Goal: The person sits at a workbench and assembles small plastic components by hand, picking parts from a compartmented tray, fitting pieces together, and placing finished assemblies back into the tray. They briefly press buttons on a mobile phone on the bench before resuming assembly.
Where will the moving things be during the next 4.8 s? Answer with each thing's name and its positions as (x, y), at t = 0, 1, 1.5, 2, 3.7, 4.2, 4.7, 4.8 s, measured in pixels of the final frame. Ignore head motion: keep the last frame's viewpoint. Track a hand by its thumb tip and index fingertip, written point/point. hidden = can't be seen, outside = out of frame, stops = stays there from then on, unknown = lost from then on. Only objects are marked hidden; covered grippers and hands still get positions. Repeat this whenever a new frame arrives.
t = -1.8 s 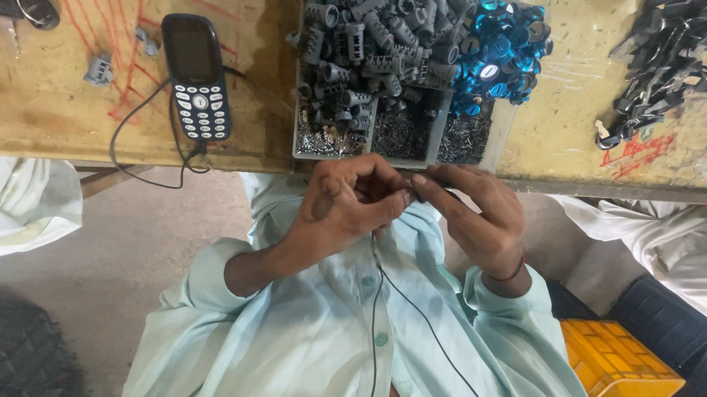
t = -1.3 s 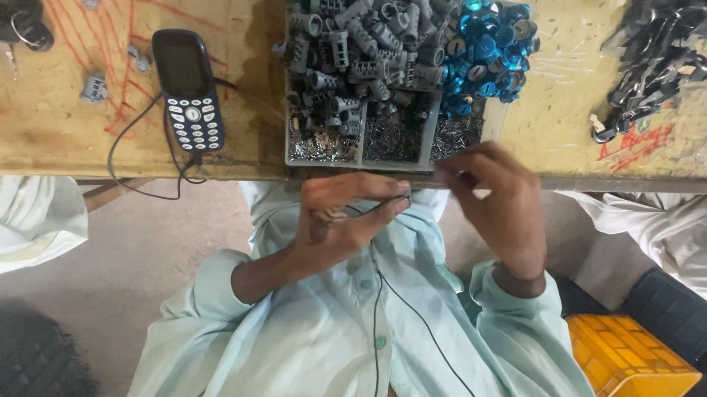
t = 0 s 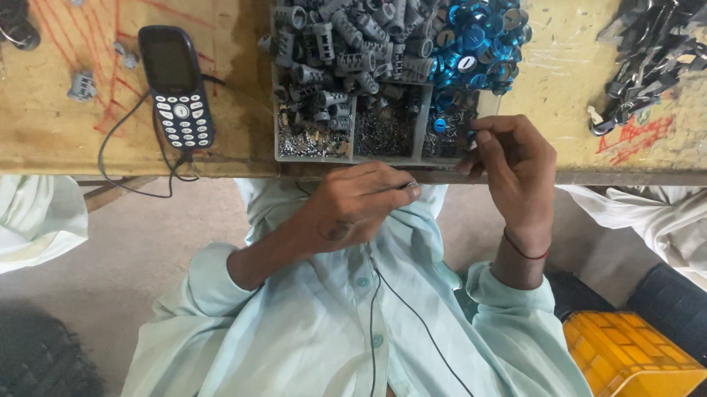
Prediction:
gray plastic lock cylinder: (411, 186) (387, 192) (396, 190) (402, 201) (546, 74) stops
round blue cap: (472, 136) (400, 194) (405, 191) hidden (545, 86) stops
pair of black-headed keys: hidden hidden (523, 179) (429, 194) (537, 110) stops
left hand: (387, 202)/(415, 194) (413, 200)/(414, 179) (414, 197)/(424, 173) (399, 208)/(414, 187) (390, 166)/(396, 154) stops
right hand: (483, 134)/(477, 126) (575, 92)/(585, 67) (532, 159)/(524, 156) (448, 202)/(443, 165) unknown

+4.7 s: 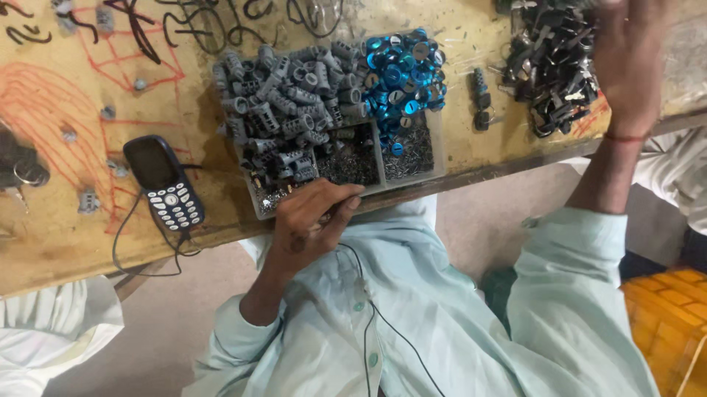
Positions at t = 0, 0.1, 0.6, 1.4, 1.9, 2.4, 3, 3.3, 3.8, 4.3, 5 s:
left hand: (356, 199)/(357, 188) (355, 200)/(357, 190) (311, 207)/(307, 196) (297, 208)/(289, 200) (343, 197)/(342, 186) (357, 203)/(356, 190) (353, 222)/(353, 209) (355, 230)/(360, 223) (361, 220)/(360, 215) (371, 216)/(373, 210) (367, 237)/(368, 227)
right hand: (629, 15)/outside (630, 41)/(651, 18) (489, 141)/(491, 137) (366, 175)/(370, 167) (375, 175)/(372, 180) (377, 189)/(366, 194) (365, 207)/(359, 189) (371, 222)/(372, 193) (410, 164)/(414, 155) (392, 218)/(394, 209) (380, 234)/(380, 226)

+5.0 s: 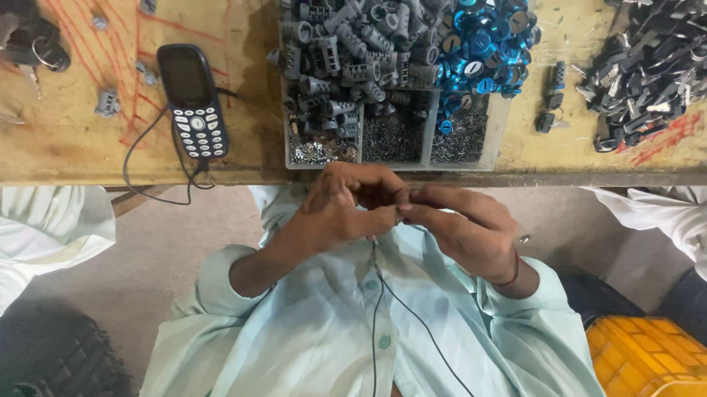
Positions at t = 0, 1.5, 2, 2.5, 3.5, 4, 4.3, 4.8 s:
gray plastic lock cylinder: hidden (406, 193) (396, 195) (401, 202) (410, 200) (416, 198) (411, 212) (420, 204)
round blue cap: hidden hidden hidden hidden hidden (427, 194) (417, 214) (431, 204)
left hand: (399, 214)/(402, 204) (392, 197)/(384, 196) (390, 202)/(381, 200) (396, 204)/(381, 204) (401, 209)/(407, 201) (405, 214)/(405, 209) (411, 223)/(428, 198) (426, 211)/(437, 188)
right hand: (412, 216)/(416, 207) (415, 191)/(405, 174) (424, 196)/(405, 189) (423, 198)/(412, 192) (475, 135)/(483, 131) (434, 200)/(440, 190) (418, 215)/(422, 188) (541, 128)/(571, 116)

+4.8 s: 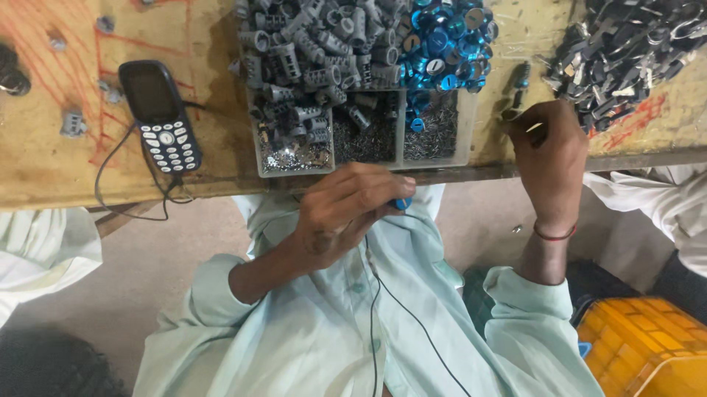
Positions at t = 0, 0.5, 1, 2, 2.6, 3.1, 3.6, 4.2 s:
gray plastic lock cylinder: (523, 73) (393, 152) hidden hidden hidden hidden hidden hidden
round blue cap: (521, 84) (401, 163) hidden hidden hidden hidden hidden hidden
pair of black-headed keys: (514, 108) (418, 188) (428, 196) hidden hidden hidden hidden hidden
left hand: (400, 210)/(406, 186) (390, 210)/(396, 182) (367, 244)/(350, 239) (185, 168)/(168, 144) (222, 175)/(214, 173) (180, 175)/(173, 147) (184, 178)/(180, 146) (215, 178)/(208, 164)
right hand: (511, 120)/(538, 106) (417, 203)/(448, 192) (444, 247)/(429, 162) (407, 153)/(401, 133) (380, 156)/(393, 152) (377, 153)/(387, 148) stops

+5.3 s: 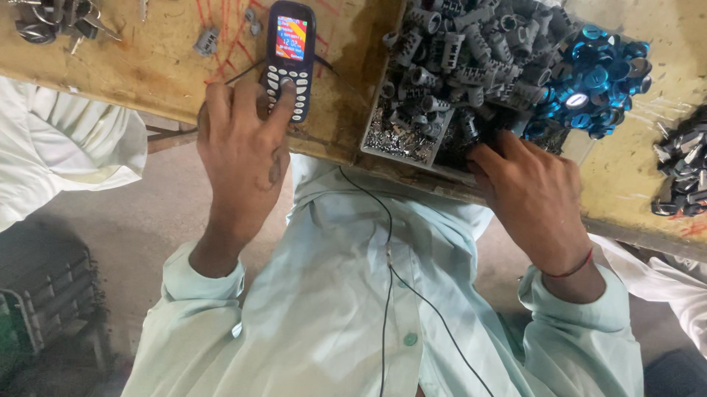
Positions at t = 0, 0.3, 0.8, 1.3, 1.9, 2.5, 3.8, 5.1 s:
left hand: (283, 128)/(292, 89) (292, 125)/(297, 87) (375, 155)/(386, 147) (396, 161)/(395, 153) (478, 188)/(484, 173) (485, 188)/(501, 172) (478, 194)/(485, 182) (478, 207)/(484, 200)
right hand: (473, 169)/(479, 165) (477, 170)/(478, 162) (482, 170)/(487, 154) (487, 170)/(490, 163) (511, 182)/(502, 183) (517, 185)/(495, 179) (538, 181)/(546, 170) (499, 214)/(505, 211)

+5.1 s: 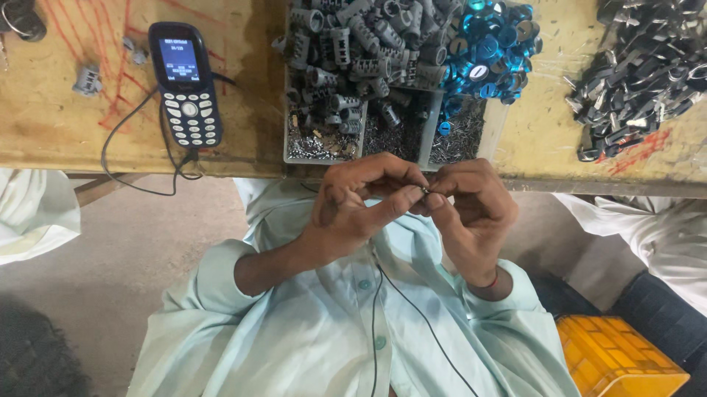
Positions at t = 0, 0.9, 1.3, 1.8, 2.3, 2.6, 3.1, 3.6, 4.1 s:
round blue cap: (444, 128) (444, 128) (444, 128) (444, 128) (444, 128) (444, 128) (444, 128) (444, 128) (462, 144)
left hand: (410, 194)/(416, 186) (402, 211)/(406, 201) (400, 205)/(406, 202) (405, 205)/(400, 200) (408, 202)/(397, 201) (409, 202)/(398, 202) (411, 199)/(400, 197) (416, 202)/(416, 179) (417, 209)/(421, 195)
right hand: (435, 195)/(440, 191) (398, 129)/(405, 111) (413, 196)/(423, 174) (432, 190)/(414, 172) (445, 200)/(422, 182) (439, 196)/(422, 186) (433, 193)/(429, 183) (429, 193)/(436, 171) (462, 157)/(475, 143)

